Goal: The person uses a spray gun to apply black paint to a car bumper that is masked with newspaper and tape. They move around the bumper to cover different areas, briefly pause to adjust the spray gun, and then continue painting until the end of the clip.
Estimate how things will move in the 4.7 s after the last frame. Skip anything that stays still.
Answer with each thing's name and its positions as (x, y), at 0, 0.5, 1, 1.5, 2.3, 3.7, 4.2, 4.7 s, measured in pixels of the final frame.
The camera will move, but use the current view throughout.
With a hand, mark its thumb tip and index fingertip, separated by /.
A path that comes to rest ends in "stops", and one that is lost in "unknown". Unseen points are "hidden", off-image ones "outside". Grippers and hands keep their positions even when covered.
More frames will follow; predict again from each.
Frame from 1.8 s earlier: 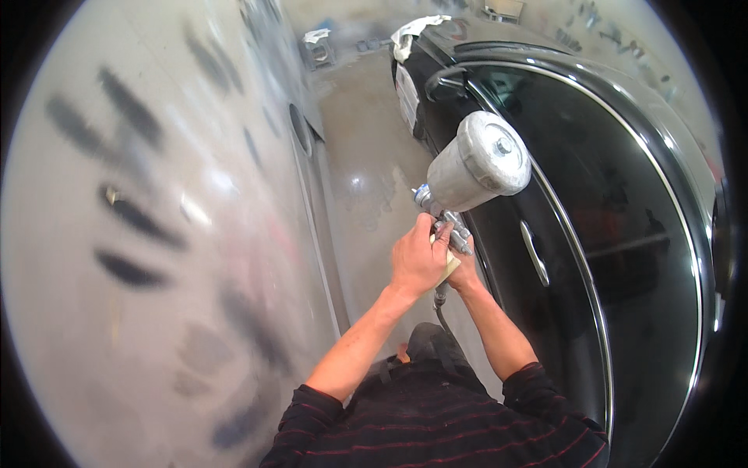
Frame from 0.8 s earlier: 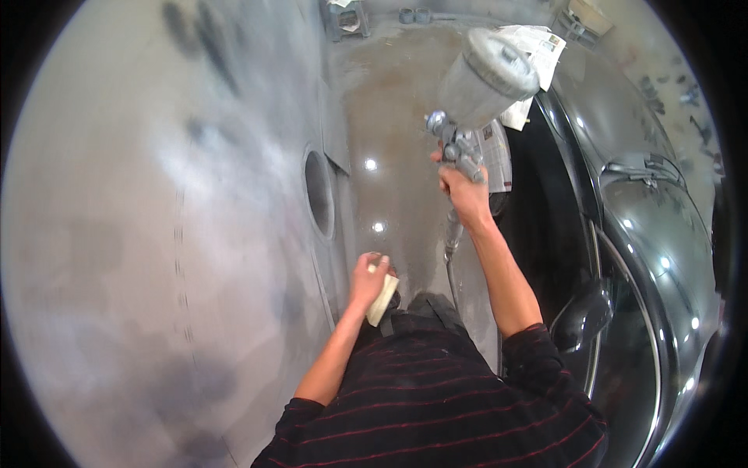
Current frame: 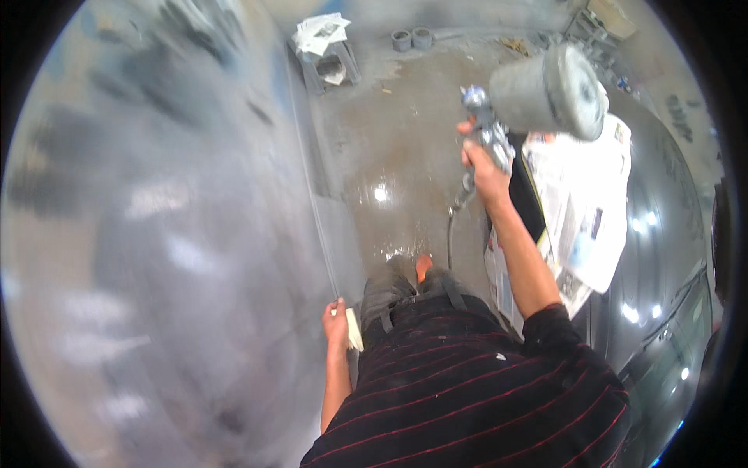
silver paint spray gun with cup and air hose: (512, 111) (483, 316) (452, 391) (458, 380) (457, 372) (469, 349) (482, 359) (484, 349)
folded pale yellow cloth: (353, 330) (307, 337) (288, 313) hidden hidden (482, 232) (485, 228) (487, 223)
left hand: (339, 301)/(342, 306) (305, 305)/(308, 307) (303, 289)/(298, 290) (291, 254)/(285, 249) (435, 251)/(436, 247) (486, 255)/(487, 252) (489, 252)/(490, 249) (490, 247)/(491, 244)
right hand: (469, 146)/(467, 128) (474, 334)/(485, 324) (434, 405)/(448, 404) (442, 363)/(445, 367) (451, 353)/(452, 357) (472, 329)/(477, 331) (475, 339)/(473, 341) (485, 329)/(484, 331)

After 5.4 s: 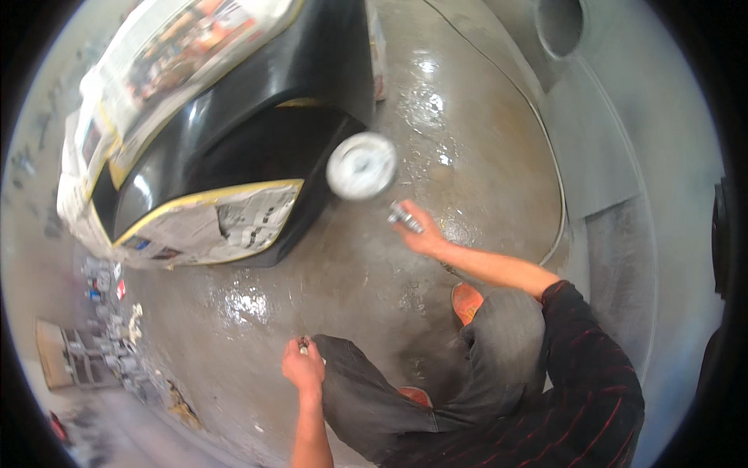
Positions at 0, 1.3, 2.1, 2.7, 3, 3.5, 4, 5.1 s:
silver paint spray gun with cup and air hose: (368, 178) (376, 182) (387, 168) (348, 177) (412, 153) (424, 120) (384, 81) (389, 48)
left hand: (308, 339)/(303, 343) (289, 347)/(287, 354) (285, 350)/(285, 359) (286, 351)/(284, 359) (288, 352)/(286, 358) (290, 347)/(288, 357) (296, 339)/(293, 345) (304, 328)/(298, 328)
right hand: (393, 223)/(393, 213) (384, 217)/(384, 227) (379, 204)/(376, 220) (365, 228)/(359, 226) (406, 198)/(402, 199) (422, 173)/(419, 174) (412, 149)/(410, 155) (417, 111)/(422, 121)

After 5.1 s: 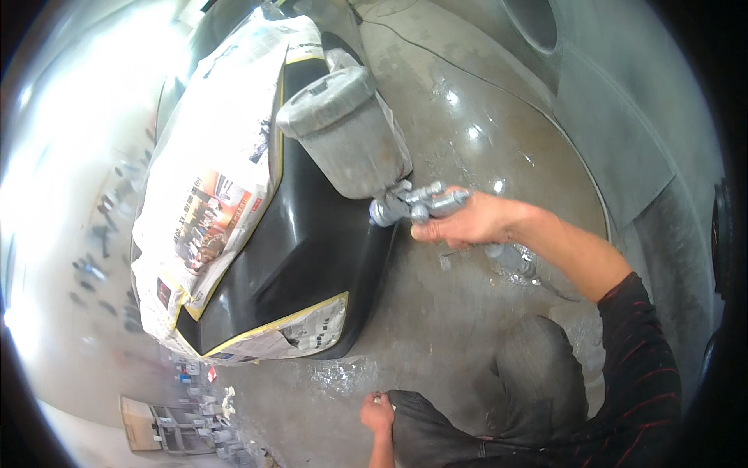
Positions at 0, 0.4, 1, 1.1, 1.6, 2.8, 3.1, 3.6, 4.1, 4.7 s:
silver paint spray gun with cup and air hose: (372, 173) (401, 72) (294, 206) (289, 146) (284, 287) (378, 390) (370, 334) (378, 300) (388, 278) (378, 320)
left hand: (384, 395)/(379, 396) (386, 392)/(382, 393) (396, 383)/(393, 385) (396, 384)/(393, 385) (395, 387)/(391, 387) (386, 407)/(381, 407) (386, 405)/(383, 407) (388, 403)/(385, 405) (392, 406)/(389, 407) (390, 413)/(387, 414)
right hand: (413, 226)/(423, 227) (408, 114)/(424, 125) (369, 245)/(393, 239) (354, 182)/(385, 181) (355, 319)/(356, 304) (429, 376)/(415, 364) (425, 347)/(410, 330) (427, 315)/(418, 297) (434, 303)/(426, 287) (427, 315)/(406, 303)

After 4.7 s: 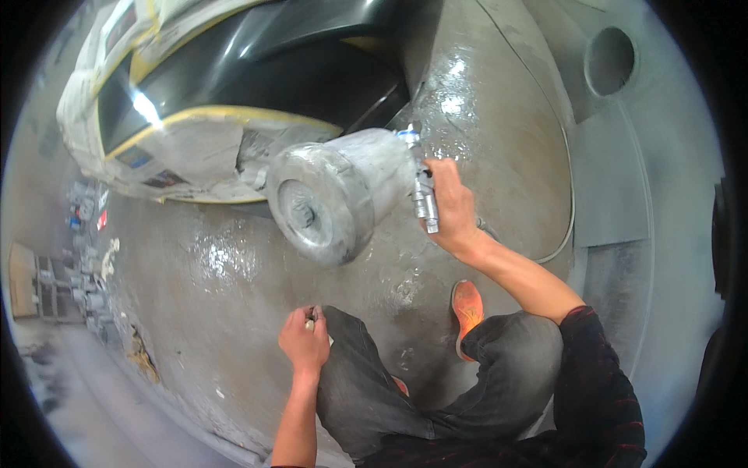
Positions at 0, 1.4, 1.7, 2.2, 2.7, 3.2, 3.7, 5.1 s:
silver paint spray gun with cup and air hose: (374, 175) (635, 181) (644, 180) (639, 174) (652, 173) (578, 176) (538, 185) (344, 407)
folded pale yellow cloth: hidden (580, 269) (600, 257) (602, 255) (618, 304) (536, 306) (502, 301) (396, 419)
left hand: (319, 312)/(313, 313) (608, 255)/(608, 208) (624, 254)/(623, 222) (624, 250)/(624, 208) (646, 238)/(606, 239) (515, 223)/(512, 243) (473, 238)/(473, 248) (395, 385)/(368, 364)
right hand: (432, 197)/(428, 167) (606, 242)/(586, 220) (607, 239)/(590, 214) (605, 232)/(591, 219) (604, 228)/(587, 210) (538, 245)/(535, 233) (510, 261)/(504, 248) (346, 372)/(371, 346)

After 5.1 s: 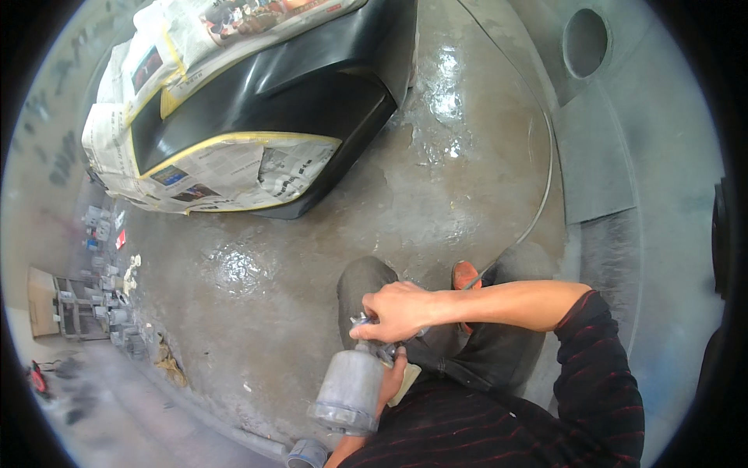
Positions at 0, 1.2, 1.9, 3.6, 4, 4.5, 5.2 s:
silver paint spray gun with cup and air hose: (360, 369) (398, 391) (384, 401) (425, 375) (433, 383) (431, 389) (434, 365)
folded pale yellow cloth: (406, 380) (433, 382) (419, 394) hidden hidden hidden hidden
left hand: (402, 349)/(379, 333) (417, 355)/(404, 350) (411, 358)/(396, 356) (431, 348)/(435, 347) (433, 356)/(427, 351) (430, 366)/(425, 360) (432, 341)/(420, 332)
right hand: (358, 331)/(378, 313) (376, 358)/(397, 345) (368, 364)/(387, 352) (388, 340)/(412, 329) (394, 345)/(416, 334) (391, 349)/(408, 341) (388, 325)/(427, 317)

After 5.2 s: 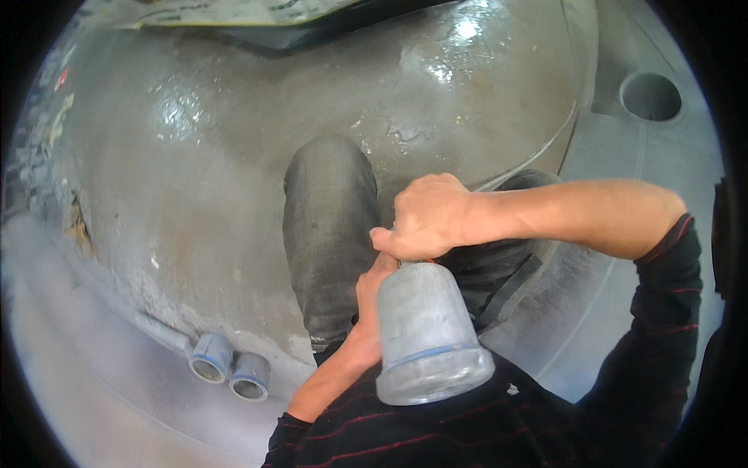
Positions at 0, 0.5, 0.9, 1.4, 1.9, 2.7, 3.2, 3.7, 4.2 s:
silver paint spray gun with cup and air hose: (421, 304) (410, 312) (361, 331) (405, 310) (344, 330) (345, 305) (342, 306) (365, 311) (369, 327)
folded pale yellow cloth: hidden hidden hidden hidden (383, 322) (380, 309) (379, 310) (395, 309) hidden
left hand: (425, 272)/(409, 253) (412, 275)/(403, 259) (386, 282)/(382, 276) (404, 266)/(397, 259) (369, 283)/(365, 277) (362, 281)/(363, 274) (368, 262)/(366, 249) (382, 275)/(380, 258) (392, 293)/(392, 274)
right hand: (380, 233)/(428, 239) (380, 238)/(413, 249) (350, 266)/(366, 259) (374, 248)/(416, 246) (345, 278)/(358, 266) (344, 253)/(365, 245) (338, 259)/(370, 240) (387, 262)/(376, 248) (394, 279)/(374, 264)

